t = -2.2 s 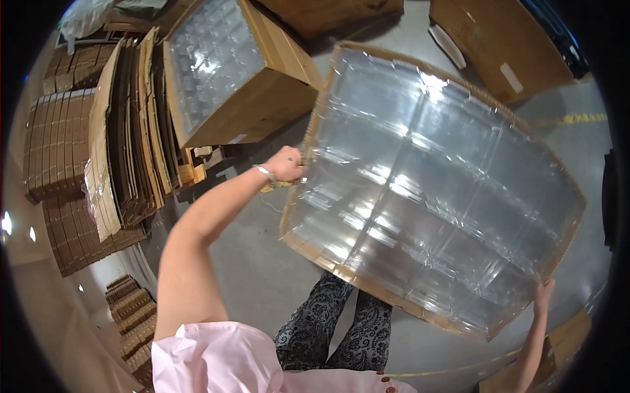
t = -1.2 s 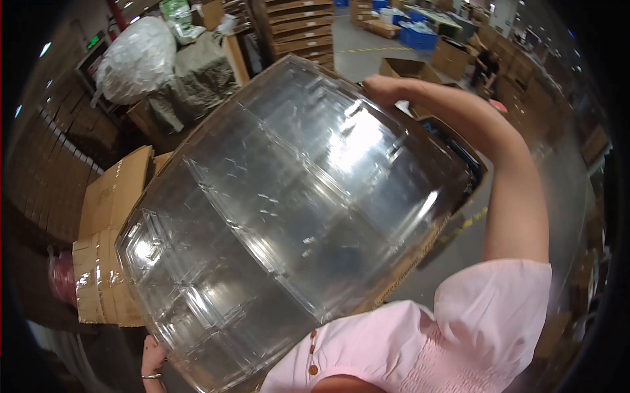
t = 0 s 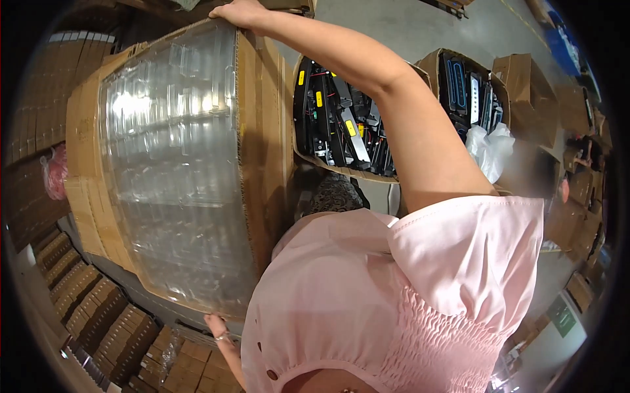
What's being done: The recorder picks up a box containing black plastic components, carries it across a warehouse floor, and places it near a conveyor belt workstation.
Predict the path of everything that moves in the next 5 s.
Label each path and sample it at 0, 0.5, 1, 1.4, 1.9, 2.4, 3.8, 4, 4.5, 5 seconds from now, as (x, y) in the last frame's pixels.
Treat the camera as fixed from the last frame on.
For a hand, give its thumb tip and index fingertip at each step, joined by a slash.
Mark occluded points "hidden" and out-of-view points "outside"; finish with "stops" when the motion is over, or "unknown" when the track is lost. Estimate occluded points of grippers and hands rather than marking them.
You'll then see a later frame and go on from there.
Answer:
cardboard box of clear plastic trays: (187, 162) (181, 161) (178, 179) (254, 180) (254, 180) (254, 180) (254, 180) (254, 180) hidden hidden
cardboard box of black plastic components: (532, 172) (532, 172) (532, 172) (532, 172) (532, 172) (532, 172) (532, 172) (532, 172) (520, 180) (511, 173)
left hand: (212, 309)/(213, 310) (198, 307)/(198, 309) (211, 304)/(213, 310) (234, 256)/(238, 255) (271, 265)/(270, 263) (410, 276)/(408, 273) (505, 247)/(504, 241) (512, 236)/(516, 227) (508, 226)/(507, 225) (484, 225)/(484, 224)
right hand: (214, 6)/(231, 10) (204, 12)/(223, 18) (198, 14)/(216, 15) (306, 122)/(315, 108) (418, 294)/(423, 287) unknown

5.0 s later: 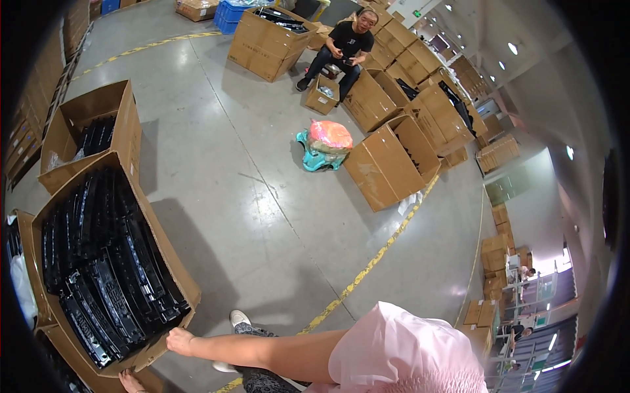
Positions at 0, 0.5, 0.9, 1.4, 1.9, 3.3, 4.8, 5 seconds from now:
cardboard box of black plastic components: (113, 267) (123, 284) (147, 307) (159, 310) (161, 309) (165, 313) (173, 309) (174, 307)
left hand: (130, 370)/(129, 369) (177, 376)/(178, 378) (226, 386)/(221, 385) (243, 388)/(226, 385) (232, 386)/(213, 385) stops
right hand: (177, 346)/(178, 345) (211, 327)/(214, 326) (248, 330)/(251, 329) (251, 331)/(253, 329) (242, 332)/(242, 329) (247, 331)/(245, 327) (251, 338)/(238, 330) (250, 337)/(238, 329)

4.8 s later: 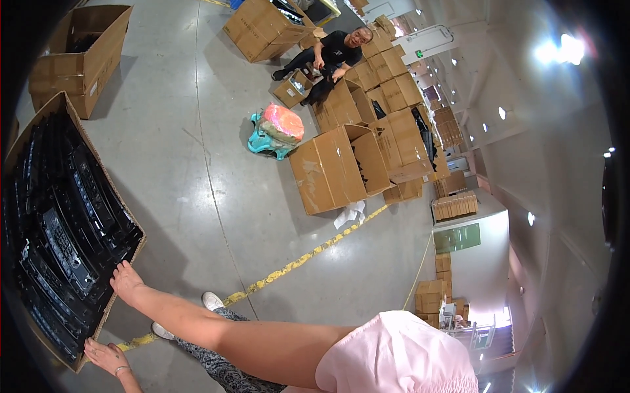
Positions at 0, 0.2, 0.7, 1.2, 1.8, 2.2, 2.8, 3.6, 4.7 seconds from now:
cardboard box of black plastic components: (67, 236) (69, 234) (69, 234) (69, 235) (69, 235) (67, 236) (67, 239) (69, 241) (120, 293)
right hand: (125, 293)/(116, 280) (125, 291)/(116, 279) (123, 292)/(115, 280) (123, 293)/(115, 280) (123, 291)/(116, 280) (124, 291)/(118, 281) (124, 293)/(118, 281) (120, 288)/(116, 279) (193, 307)/(195, 305)

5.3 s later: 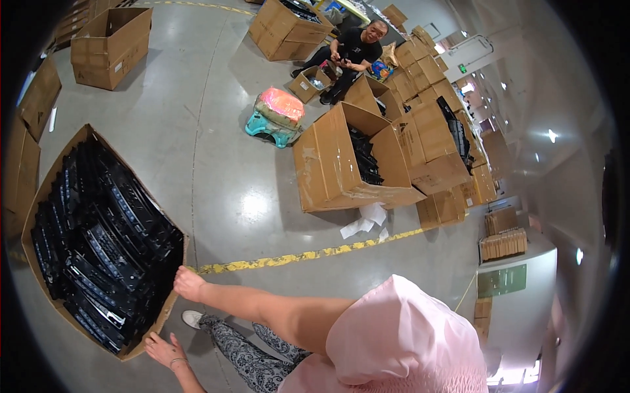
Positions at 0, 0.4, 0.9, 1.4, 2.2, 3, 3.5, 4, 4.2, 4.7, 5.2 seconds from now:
cardboard box of black plastic components: (101, 246) (119, 256) (203, 324) (258, 353) (375, 338) (427, 320) (441, 307) (450, 300) (455, 295) (463, 290) (469, 287)
left hand: (169, 338)/(151, 334) (158, 341)/(148, 335) (257, 357)/(248, 354) (310, 354)/(303, 353) (394, 327)/(389, 328) (434, 311)/(431, 313) (445, 300)/(443, 302) (453, 294)/(451, 295) (457, 292)/(455, 293) (465, 286)/(464, 288) (469, 286)/(468, 287)
right hand: (183, 289)/(185, 287) (182, 300)/(184, 298) (266, 318)/(265, 316) (314, 317)/(314, 312) (393, 305)/(392, 302) (431, 293)/(431, 291) (442, 285)/(442, 283) (450, 281)/(450, 279) (454, 280)/(453, 278) (462, 276)/(462, 274) (467, 277)/(467, 276)

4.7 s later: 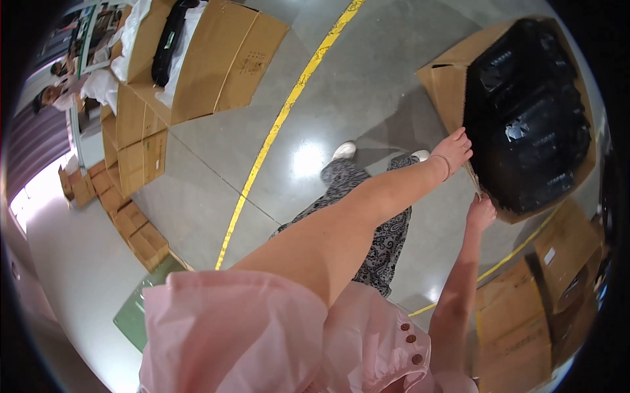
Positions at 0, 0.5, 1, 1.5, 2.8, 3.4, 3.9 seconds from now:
cardboard box of black plastic components: (522, 116) (422, 175) (310, 226) (244, 250) (172, 278) (148, 266) (137, 257)
left hand: (455, 160)/(466, 149) (354, 204)/(366, 195) (268, 241)/(275, 236) (221, 255)/(225, 252) (162, 261)/(164, 262) (143, 252)/(145, 252) (132, 246)/(133, 247)
right hand: (478, 194)/(482, 196) (382, 230)/(388, 234) (295, 259)/(301, 262) (241, 270)/(244, 274) (180, 276)/(182, 275) (153, 265)/(154, 267) (141, 259)/(142, 260)

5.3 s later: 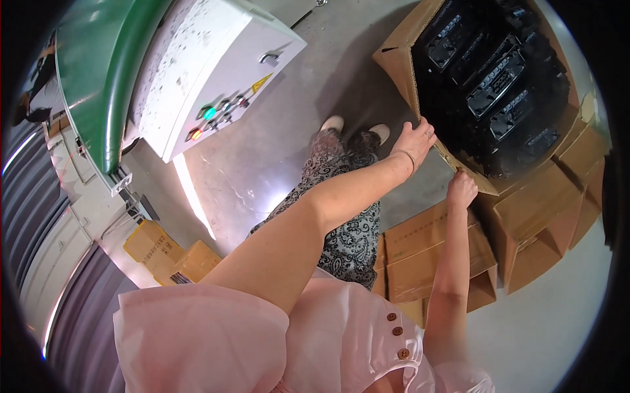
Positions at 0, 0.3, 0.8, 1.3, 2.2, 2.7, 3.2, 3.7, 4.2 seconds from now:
cardboard box of black plastic components: (489, 84) (449, 127) (376, 164) (289, 212) (208, 236) (179, 237) (137, 219) (121, 207) (113, 199)
left hand: (415, 151)/(425, 132) (365, 184)/(378, 166) (301, 211)/(311, 199) (239, 230)/(246, 224) (179, 227)/(184, 225) (155, 221)/(158, 220) (122, 205)/(125, 205) (108, 195)/(111, 194) (100, 190)/(103, 190)
right hand: (461, 175)/(459, 177) (414, 208)/(413, 209) (344, 231)/(346, 232) (269, 250)/(273, 254) (194, 247)/(195, 249) (167, 243)/(168, 242) (136, 219)/(137, 220) (118, 209)/(118, 209) (109, 204)/(110, 204)

